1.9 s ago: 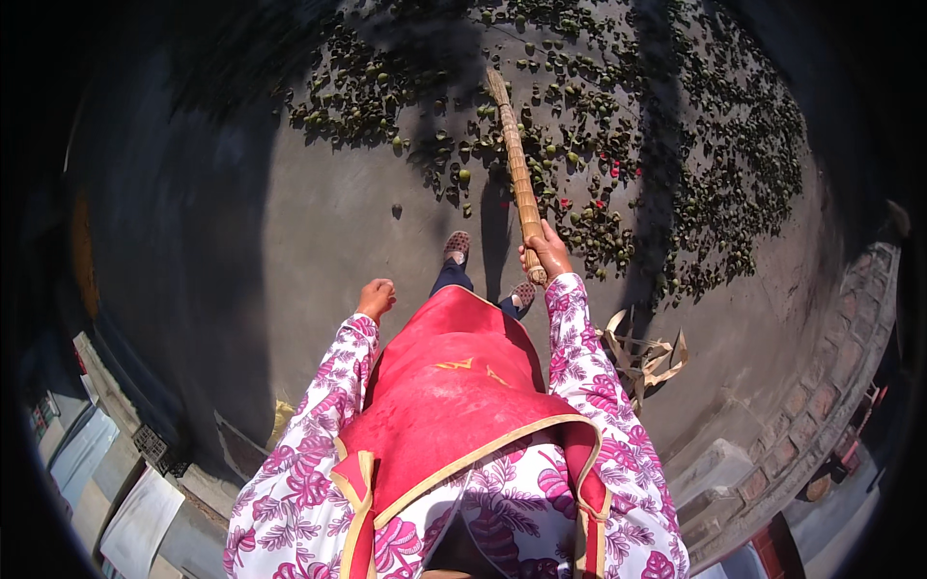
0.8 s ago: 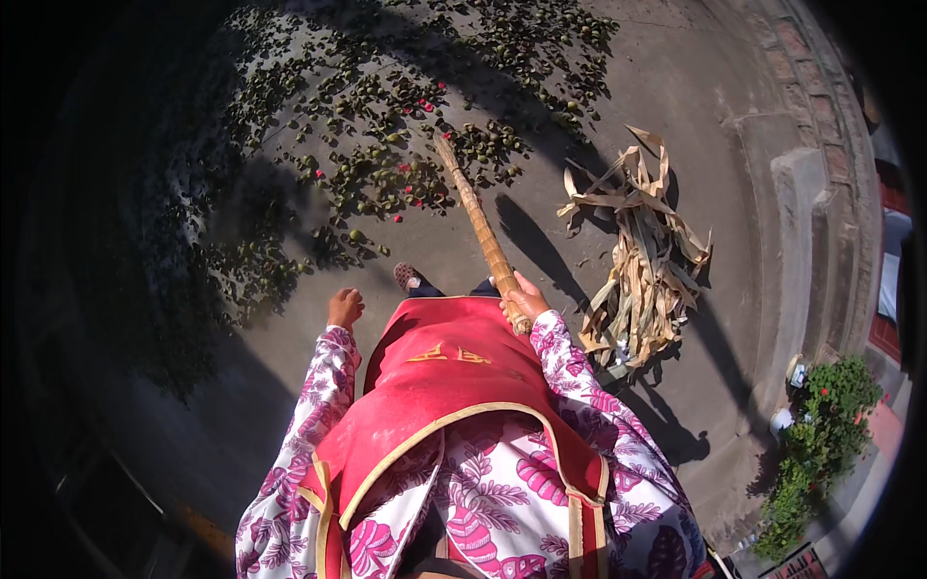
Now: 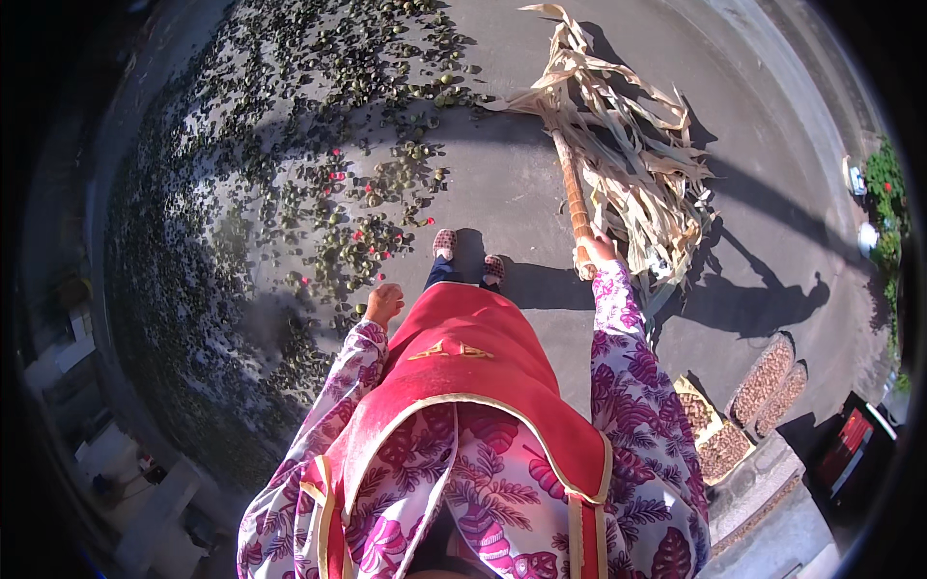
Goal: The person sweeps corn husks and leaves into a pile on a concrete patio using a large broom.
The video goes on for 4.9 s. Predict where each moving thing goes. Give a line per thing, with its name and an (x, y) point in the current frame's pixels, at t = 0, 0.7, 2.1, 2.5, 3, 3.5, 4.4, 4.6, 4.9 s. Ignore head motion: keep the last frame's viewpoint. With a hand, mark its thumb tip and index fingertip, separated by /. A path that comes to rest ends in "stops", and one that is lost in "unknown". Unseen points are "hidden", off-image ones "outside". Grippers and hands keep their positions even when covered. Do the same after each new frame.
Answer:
straw broom: (572, 191) (559, 366) (648, 356) (667, 233) (661, 83) (654, 189) (637, 207) (637, 284) (591, 386)
pile of dried corn husks and leaves: (623, 159) (623, 159) (623, 159) (618, 156) (624, 76) (612, 55) stops
left hand: (397, 288)/(402, 288) (397, 228)/(398, 232) (491, 209)/(486, 212) (489, 151)/(488, 155) (508, 100)/(507, 105) (541, 115)/(535, 118) (557, 147)/(551, 148) (573, 161)/(567, 162) (593, 181)/(586, 181)
right hand: (580, 243)/(588, 226) (545, 380)/(539, 379) (637, 361)/(631, 360) (640, 238)/(640, 239) (649, 100)/(644, 100) (629, 247)/(629, 242) (605, 254)/(606, 249) (593, 324)/(596, 319) (579, 372)/(574, 371)

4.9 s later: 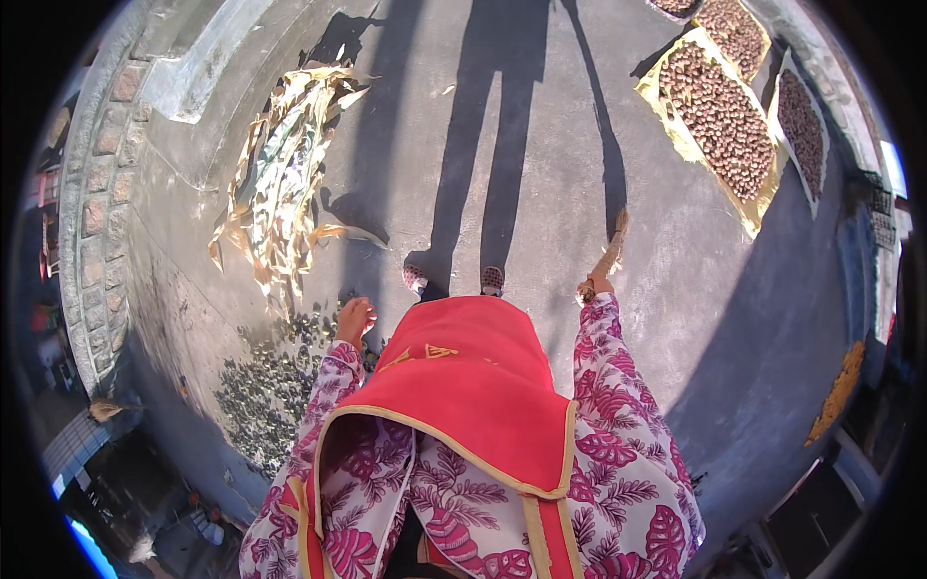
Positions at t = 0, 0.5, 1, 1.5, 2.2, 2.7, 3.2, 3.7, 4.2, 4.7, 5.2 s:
straw broom: (607, 258) (483, 218) (541, 154) (557, 126) (563, 36) (501, 58) outside outside outside (395, 39) (381, 107)
left hand: (365, 301)/(369, 301) (373, 311)/(377, 309) (366, 245)/(369, 247) (347, 222)/(352, 224) (408, 154)/(410, 158) (382, 143)/(387, 149) (374, 95)/(378, 101) (434, 14)/(436, 22) (443, 71)/(444, 75) (438, 123)/(441, 129) (439, 130)/(445, 133)
right hand: (586, 274)/(585, 277) (486, 263)/(493, 249) (545, 199)/(547, 197) (538, 150)/(543, 153) (579, 68)/(579, 69) (509, 87)/(515, 85) (541, 15)/(540, 20) (581, 1)/(584, 6) outside (428, 14)/(435, 21) (403, 38)/(399, 58)

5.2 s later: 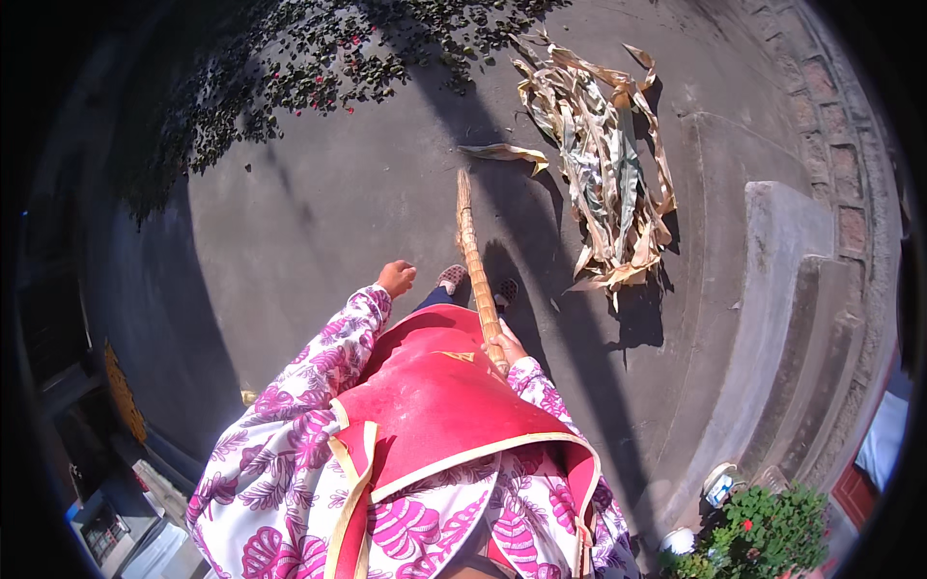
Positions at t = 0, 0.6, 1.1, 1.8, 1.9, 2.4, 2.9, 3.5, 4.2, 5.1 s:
straw broom: (474, 263) (545, 222) (480, 194) (405, 179) (451, 146) (516, 102) (374, 149) (442, 97) (269, 201) (334, 171)
left hand: (411, 273)/(411, 274) (410, 318)/(414, 319) (386, 307)/(391, 309) (344, 320)/(348, 321) (355, 306)/(359, 307) (389, 241)/(393, 243) (371, 243)/(375, 245) (326, 242)/(333, 245) (315, 295)/(321, 296) (314, 261)/(320, 262)
right hand: (491, 341)/(495, 319) (570, 246)/(568, 252) (506, 223)/(503, 224) (444, 179)/(440, 189) (492, 148)/(483, 158) (529, 126)/(527, 129) (400, 150)/(402, 157) (448, 109)/(447, 114) (286, 195)/(291, 197) (372, 176)/(380, 172)

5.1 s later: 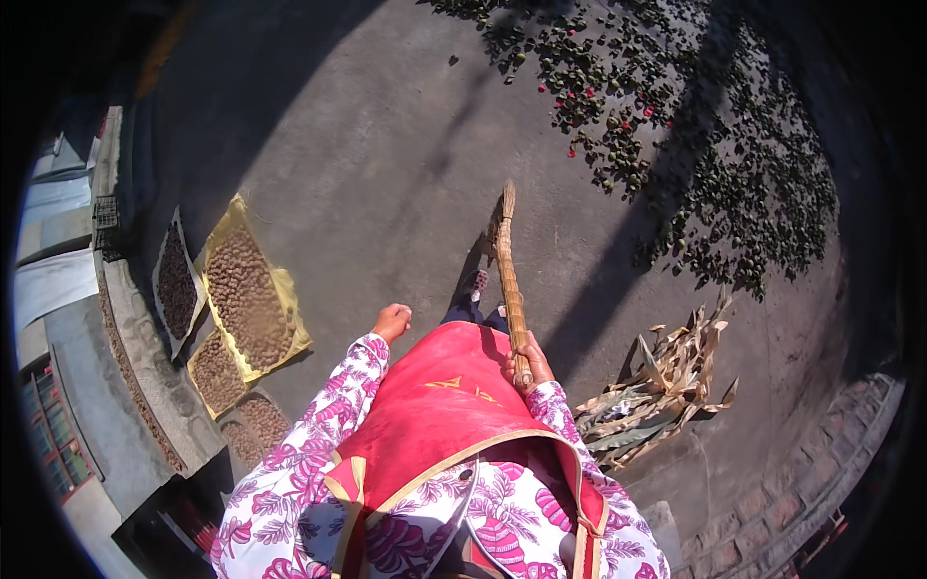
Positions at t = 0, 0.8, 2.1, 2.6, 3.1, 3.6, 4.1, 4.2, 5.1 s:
straw broom: (507, 278) (533, 260) (409, 95) (294, 107) (321, 78) (421, 93) (474, 116) (494, 137) (544, 336)
left hand: (409, 310)/(411, 312) (358, 281)/(364, 282) (308, 187)/(313, 189) (287, 166)/(292, 168) (320, 89)/(329, 94) (382, 99)/(397, 111) (449, 127)/(458, 139) (466, 150)/(473, 163) (591, 162)/(583, 171)
right hand: (521, 349)/(528, 330) (542, 290)/(538, 292) (424, 110)/(421, 117) (301, 119)/(312, 119) (337, 90)/(331, 96) (407, 116)/(403, 116) (470, 149)/(464, 149) (488, 176)/(479, 175) (520, 334)/(517, 328)

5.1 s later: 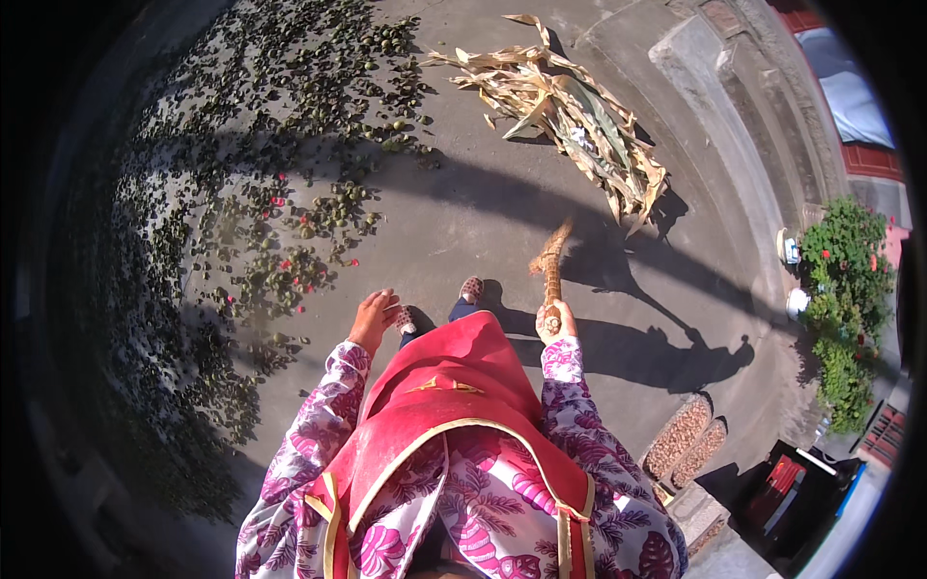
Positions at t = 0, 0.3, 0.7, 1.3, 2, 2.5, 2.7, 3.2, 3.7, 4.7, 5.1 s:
straw broom: (552, 275) (582, 279) (597, 171) (680, 234) (662, 195) (633, 103) (610, 61) outside (691, 132) (623, 11) (678, 166)
pile of dried corn husks and leaves: (565, 119) (565, 119) (565, 119) (565, 119) (565, 119) (573, 95) (557, 62) (554, 5) (587, 11) (589, 0) (510, 29)
left hand: (385, 293)/(393, 291) (438, 240)/(441, 243) (528, 174)/(522, 179) (491, 127)/(489, 130) (531, 112)/(527, 113) (501, 90)/(498, 96) (484, 94)/(481, 101) (470, 94)/(467, 102) (522, 80)/(516, 88) (508, 89)/(501, 97) (534, 81)/(526, 88)
right hand: (557, 299)/(551, 301) (579, 282)/(576, 286) (604, 240)/(601, 230) (656, 252)/(656, 254) (647, 186)/(645, 188) (627, 103)/(624, 108) (612, 66)/(610, 69) (607, 12)/(600, 12) (688, 144)/(685, 147) (635, 43)/(628, 41) (674, 178)/(670, 180)

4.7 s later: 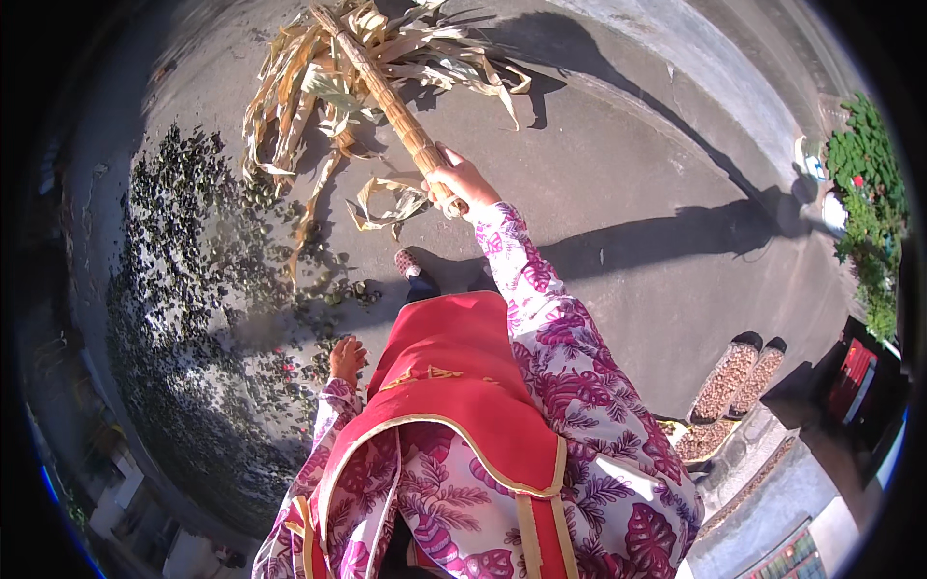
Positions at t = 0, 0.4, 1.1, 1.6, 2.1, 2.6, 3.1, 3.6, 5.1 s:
straw broom: (388, 104) (596, 273) (561, 231) (651, 217) (550, 109) (399, 21) outside (397, 111) (454, 163)
pile of dried corn husks and leaves: (355, 80) (358, 74) (358, 74) (358, 74) (358, 74) (324, 72) (286, 37) (278, 42) (278, 42)
left hand: (352, 338)/(356, 337) (366, 314)/(368, 312) (470, 268)/(466, 263) (419, 263)/(421, 263) (418, 231)/(422, 232) (401, 218)/(407, 220) (439, 122)/(442, 126) (451, 143)/(455, 145) (502, 172)/(504, 171)
right hand: (434, 174)/(432, 150) (584, 315)/(585, 305) (574, 295)/(572, 274) (644, 242)/(640, 241) (550, 134)/(552, 137) (420, 10)/(416, 23) outside (454, 34)/(444, 57) (473, 97)/(465, 112)

